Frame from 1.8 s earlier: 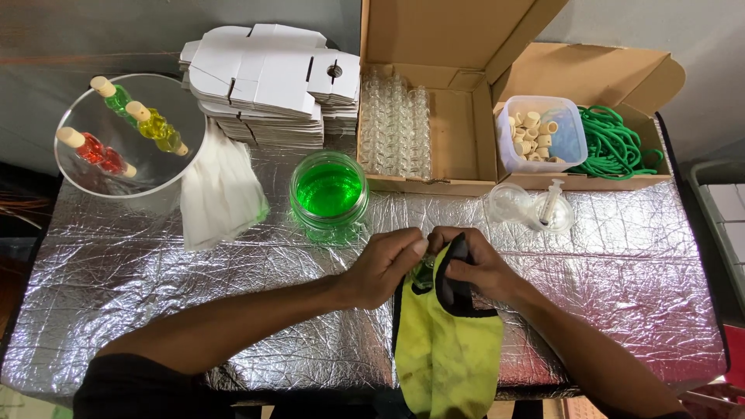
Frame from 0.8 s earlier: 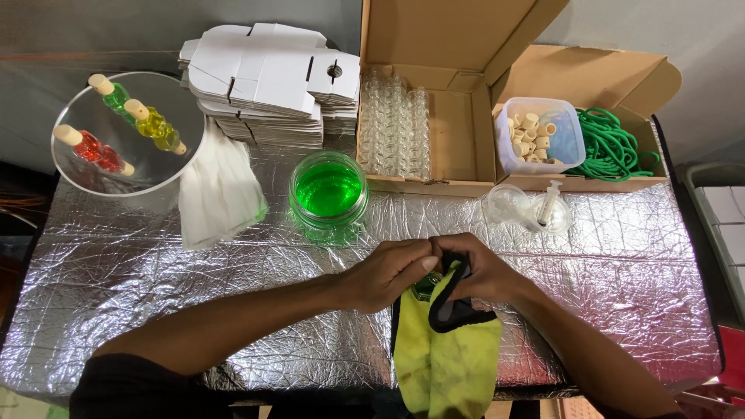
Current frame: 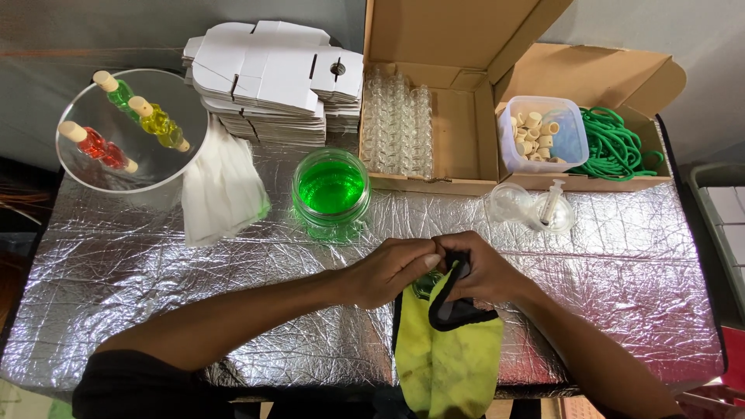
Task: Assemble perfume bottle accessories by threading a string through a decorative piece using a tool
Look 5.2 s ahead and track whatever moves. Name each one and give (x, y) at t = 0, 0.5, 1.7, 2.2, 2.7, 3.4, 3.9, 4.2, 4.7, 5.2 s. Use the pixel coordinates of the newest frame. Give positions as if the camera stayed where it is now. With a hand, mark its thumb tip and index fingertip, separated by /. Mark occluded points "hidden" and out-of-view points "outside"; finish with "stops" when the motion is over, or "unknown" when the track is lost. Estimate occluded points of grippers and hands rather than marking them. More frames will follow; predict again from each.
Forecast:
small glass bottle of green liquid: (426, 282) (426, 267) (425, 264) (425, 264) (424, 266) (430, 248) (426, 243) (421, 241) (421, 262) (420, 264)
yellow cloth with black trim: (448, 338) (451, 335) (450, 333) (450, 333) (450, 331) (450, 322) (450, 322) (450, 323) (449, 328) (448, 329)
left hand: (431, 255)/(441, 268) (424, 236)/(423, 262) (423, 233)/(417, 259) (424, 234)/(421, 259) (418, 239)/(427, 259) (421, 227)/(420, 250) (421, 224)/(415, 250) (407, 215)/(405, 245) (426, 234)/(422, 259) (420, 235)/(417, 257)
right hand: (432, 302)/(443, 274) (436, 293)/(435, 266) (435, 281)/(438, 266) (425, 295)/(434, 267) (436, 267)/(436, 263) (441, 244)/(428, 228) (432, 242)/(434, 228) (430, 251)/(432, 229) (421, 266)/(423, 232) (424, 262)/(421, 229)

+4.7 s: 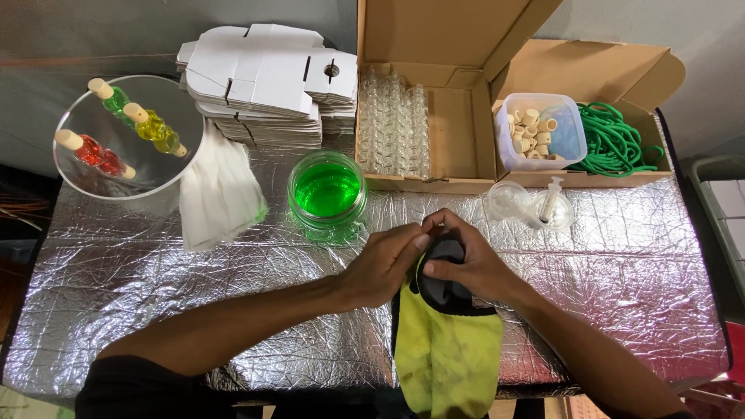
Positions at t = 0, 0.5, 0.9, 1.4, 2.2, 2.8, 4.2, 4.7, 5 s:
small glass bottle of green liquid: (418, 263) (417, 265) (418, 268) (419, 273) (418, 273) (419, 278) (422, 275) hidden hidden
left hand: (422, 235)/(418, 260) (416, 235)/(413, 258) (414, 238)/(419, 260) (418, 242)/(421, 264) (417, 238)/(415, 265) (422, 253)/(422, 270) (418, 248)/(420, 268) (429, 266)/(443, 271) (430, 262)/(440, 271)
right hand: (418, 267)/(420, 232) (420, 263)/(418, 229) (426, 256)/(420, 231) (429, 257)/(419, 231) (427, 263)/(413, 226) (429, 272)/(407, 235) (428, 297)/(404, 237) (415, 299)/(400, 239) (417, 315)/(401, 241)

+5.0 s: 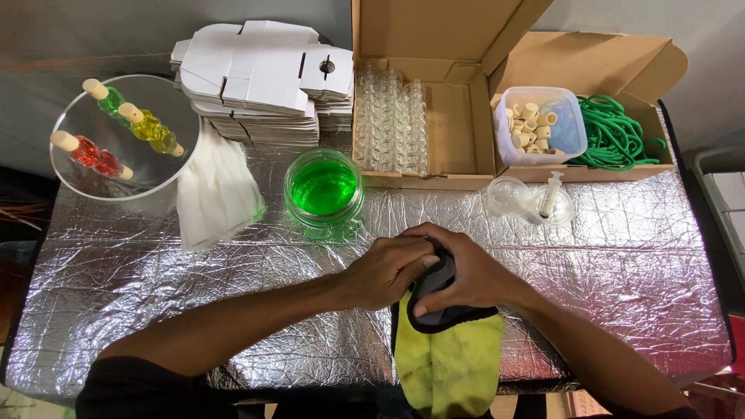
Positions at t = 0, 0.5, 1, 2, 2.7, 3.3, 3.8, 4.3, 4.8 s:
left hand: (428, 261)/(439, 270) (423, 249)/(433, 259) (420, 247)/(432, 258) (420, 237)/(440, 248) (424, 234)/(428, 262) (421, 237)/(435, 256) (421, 230)/(434, 254) (419, 236)/(423, 258) (423, 234)/(425, 256)
right hand: (415, 315)/(399, 240) (411, 299)/(394, 239) (416, 266)/(404, 259) (415, 302)/(407, 250) (433, 258)/(420, 252) (414, 274)/(418, 270) (437, 252)/(428, 258) (427, 273)/(410, 247) (442, 263)/(415, 229)

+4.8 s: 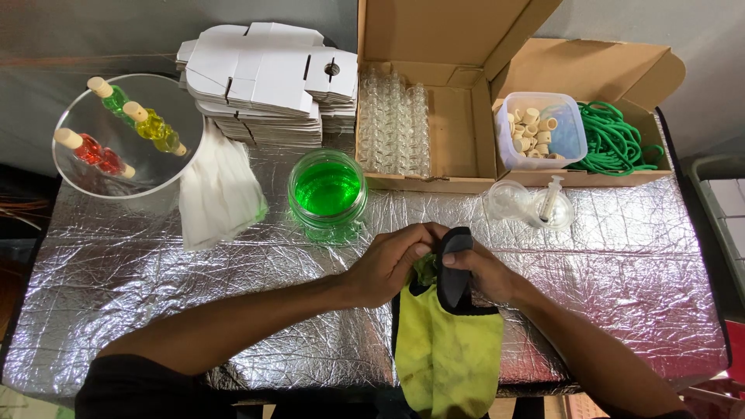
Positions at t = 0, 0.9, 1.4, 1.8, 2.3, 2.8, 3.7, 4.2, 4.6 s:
small glass bottle of green liquid: (425, 270) (428, 282) (421, 288) (422, 289) (423, 290) (422, 294) (421, 272) (422, 273) (412, 282)
left hand: (426, 235)/(428, 257) (429, 260)/(429, 267) (431, 267)/(431, 277) (434, 269)/(435, 278) (433, 272)/(435, 281) (435, 273)/(441, 279) (430, 247)/(439, 261) (430, 248)/(438, 264) (424, 252)/(430, 267)
right hand: (444, 264)/(416, 230) (429, 263)/(405, 214) (431, 282)/(403, 232) (435, 282)/(405, 240) (439, 288)/(405, 242) (436, 287)/(404, 237) (401, 298)/(403, 244) (408, 302)/(414, 257) (418, 269)/(416, 279)

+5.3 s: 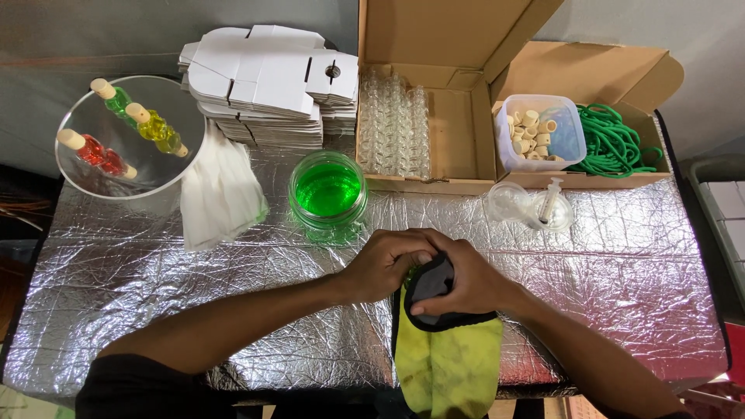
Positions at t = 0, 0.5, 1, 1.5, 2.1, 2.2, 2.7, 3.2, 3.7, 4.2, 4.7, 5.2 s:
right hand: (409, 309)/(400, 239) (409, 305)/(410, 253) (421, 283)/(415, 259) (439, 272)/(403, 237) (417, 303)/(396, 230) (419, 308)/(400, 232) (416, 309)/(399, 247) (425, 273)/(408, 265) (419, 298)/(398, 243) (405, 305)/(398, 231) (405, 298)/(397, 233) (406, 310)/(414, 262)

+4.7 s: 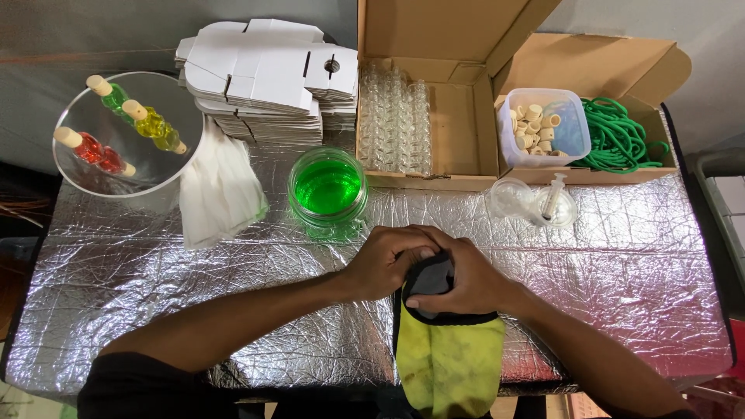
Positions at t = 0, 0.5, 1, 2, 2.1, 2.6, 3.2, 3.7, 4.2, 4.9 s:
right hand: (406, 297)/(398, 231) (407, 309)/(415, 260) (413, 300)/(423, 267) (423, 276)/(397, 231) (420, 294)/(399, 234) (406, 313)/(399, 232) (404, 307)/(399, 234) (411, 293)/(413, 267) (403, 303)/(408, 248) (425, 262)/(403, 241)

